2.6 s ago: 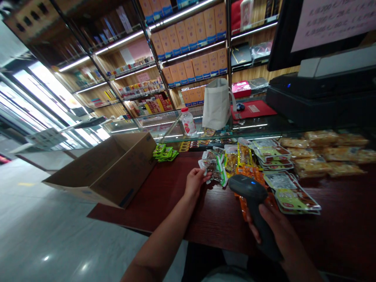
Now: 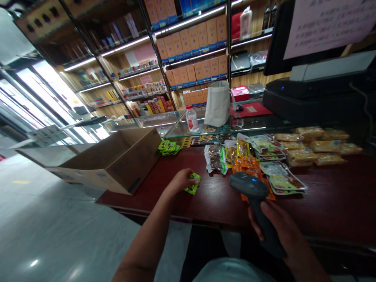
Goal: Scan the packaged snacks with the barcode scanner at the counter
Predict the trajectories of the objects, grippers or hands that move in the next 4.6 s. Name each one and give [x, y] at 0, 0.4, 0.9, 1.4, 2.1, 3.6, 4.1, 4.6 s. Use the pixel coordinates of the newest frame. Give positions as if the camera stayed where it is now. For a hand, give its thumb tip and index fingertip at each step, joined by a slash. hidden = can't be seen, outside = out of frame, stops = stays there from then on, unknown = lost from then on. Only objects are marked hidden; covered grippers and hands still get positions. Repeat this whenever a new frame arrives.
black handheld barcode scanner: [256, 201] [263, 211] [260, 207] [253, 206] [267, 198] [232, 154] [228, 149] [231, 147]
small green snack packet: [193, 183] [204, 183] [213, 180] [212, 179] [219, 181] [222, 185] stops
left hand: [198, 183]/[195, 175] [201, 186]/[196, 187] [208, 187]/[206, 185] [207, 187]/[205, 185] [214, 185]/[211, 184] unknown
right hand: [258, 201]/[249, 210] [267, 211]/[253, 210] [264, 208]/[254, 214] [256, 209]/[247, 217] [271, 198]/[260, 207] [232, 155]/[229, 166] [230, 147]/[226, 158] [232, 144]/[229, 156]

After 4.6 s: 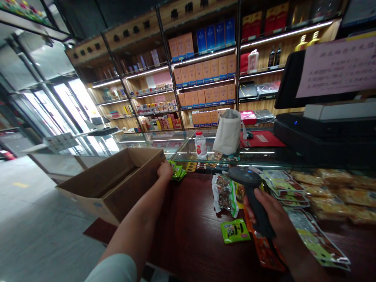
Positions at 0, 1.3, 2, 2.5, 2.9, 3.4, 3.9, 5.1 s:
black handheld barcode scanner: [250, 191] [230, 194] [229, 195] [230, 194] [229, 195] [246, 183] [246, 185] [240, 188]
small green snack packet: hidden [200, 180] [204, 179] [203, 178] [203, 178] [226, 203] [230, 213] [230, 213]
left hand: [173, 166]/[170, 164] [199, 183]/[195, 187] [202, 185]/[199, 188] [201, 184]/[198, 186] [201, 184]/[198, 186] [219, 209]/[215, 210] [216, 203]/[211, 207] [192, 183]/[188, 178]
right hand: [252, 189]/[247, 201] [229, 193]/[230, 206] [229, 194]/[228, 207] [230, 195]/[228, 206] [229, 195]/[229, 206] [249, 182]/[242, 191] [249, 185]/[241, 192] [242, 186]/[236, 195]

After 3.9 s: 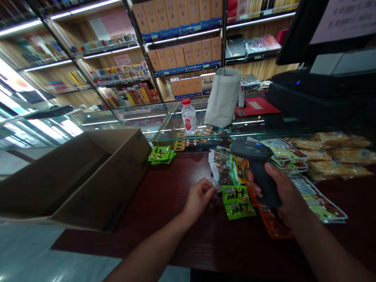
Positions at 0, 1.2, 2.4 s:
black handheld barcode scanner: [257, 164] [247, 168] [240, 173]
left hand: [216, 186]/[210, 190] [183, 167]/[177, 162] [186, 168]/[183, 169]
right hand: [262, 164]/[250, 172] [251, 165]/[243, 176] [243, 172]/[240, 183]

